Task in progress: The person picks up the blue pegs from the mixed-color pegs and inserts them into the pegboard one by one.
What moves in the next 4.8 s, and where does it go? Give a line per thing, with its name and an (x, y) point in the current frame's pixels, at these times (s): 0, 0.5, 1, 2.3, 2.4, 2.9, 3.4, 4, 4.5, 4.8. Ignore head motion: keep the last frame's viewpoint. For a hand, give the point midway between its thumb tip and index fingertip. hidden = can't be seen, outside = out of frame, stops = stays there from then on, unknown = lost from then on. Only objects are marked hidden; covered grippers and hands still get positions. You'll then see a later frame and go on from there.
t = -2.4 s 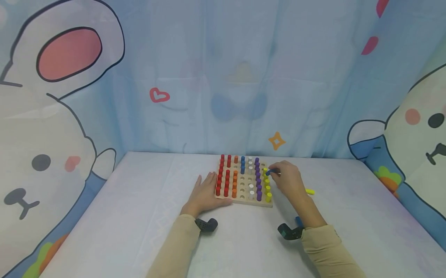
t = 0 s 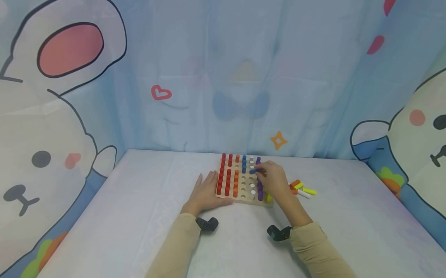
blue peg: (254, 171) (250, 172) (247, 174) stops
right hand: (267, 170) (262, 170) (258, 172) (256, 172) (256, 173) (256, 172) (256, 173) (256, 173) (257, 171) (258, 169)

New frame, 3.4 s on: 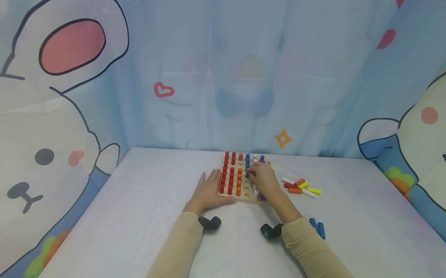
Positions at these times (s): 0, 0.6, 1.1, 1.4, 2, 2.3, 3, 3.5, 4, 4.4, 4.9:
right hand: (259, 171) (259, 172) (261, 170) (261, 168) (266, 165) (270, 164) (287, 172) (300, 182) (315, 191) (325, 198) (329, 210)

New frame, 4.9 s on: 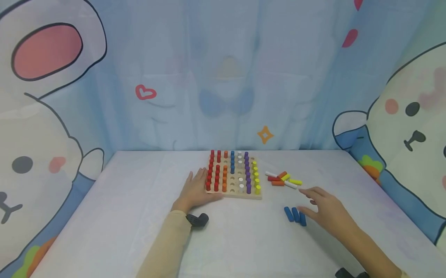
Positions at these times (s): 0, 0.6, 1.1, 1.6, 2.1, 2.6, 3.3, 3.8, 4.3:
blue peg: (302, 219) (302, 219) (302, 219) (303, 216) (302, 214) (303, 212) (304, 209) (300, 205) (294, 200)
right hand: (308, 199) (310, 212) (312, 216) (311, 217) (311, 215) (311, 213) (312, 210) (309, 205) (302, 200)

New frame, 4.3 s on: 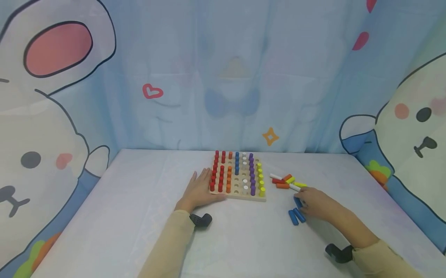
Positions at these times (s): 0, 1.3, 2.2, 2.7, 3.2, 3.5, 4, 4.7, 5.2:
blue peg: (298, 203) (284, 198) (278, 196) (275, 195) (272, 194) (271, 192) (270, 192) (270, 190) (268, 188)
right hand: (307, 203) (291, 199) (286, 198) (282, 197) (279, 196) (279, 194) (277, 193) (277, 191) (276, 188)

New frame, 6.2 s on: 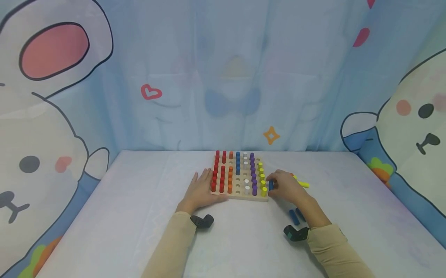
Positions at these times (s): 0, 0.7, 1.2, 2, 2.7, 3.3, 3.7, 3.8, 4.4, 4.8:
blue peg: (271, 185) (272, 184) (272, 182) (267, 173) (264, 170) (255, 165) (251, 166) (250, 166) (242, 171) (239, 175)
right hand: (278, 185) (280, 185) (282, 179) (279, 171) (274, 166) (267, 163) (264, 163) (262, 164) (255, 167) (251, 171)

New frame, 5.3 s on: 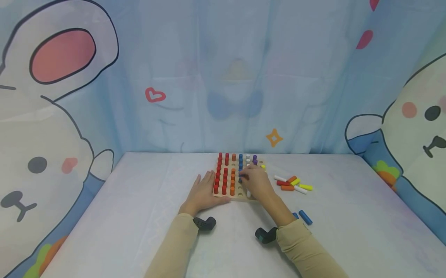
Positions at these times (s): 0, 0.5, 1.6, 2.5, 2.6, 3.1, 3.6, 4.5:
right hand: (251, 175) (251, 176) (250, 175) (255, 169) (258, 167) (279, 166) (296, 178) (305, 198)

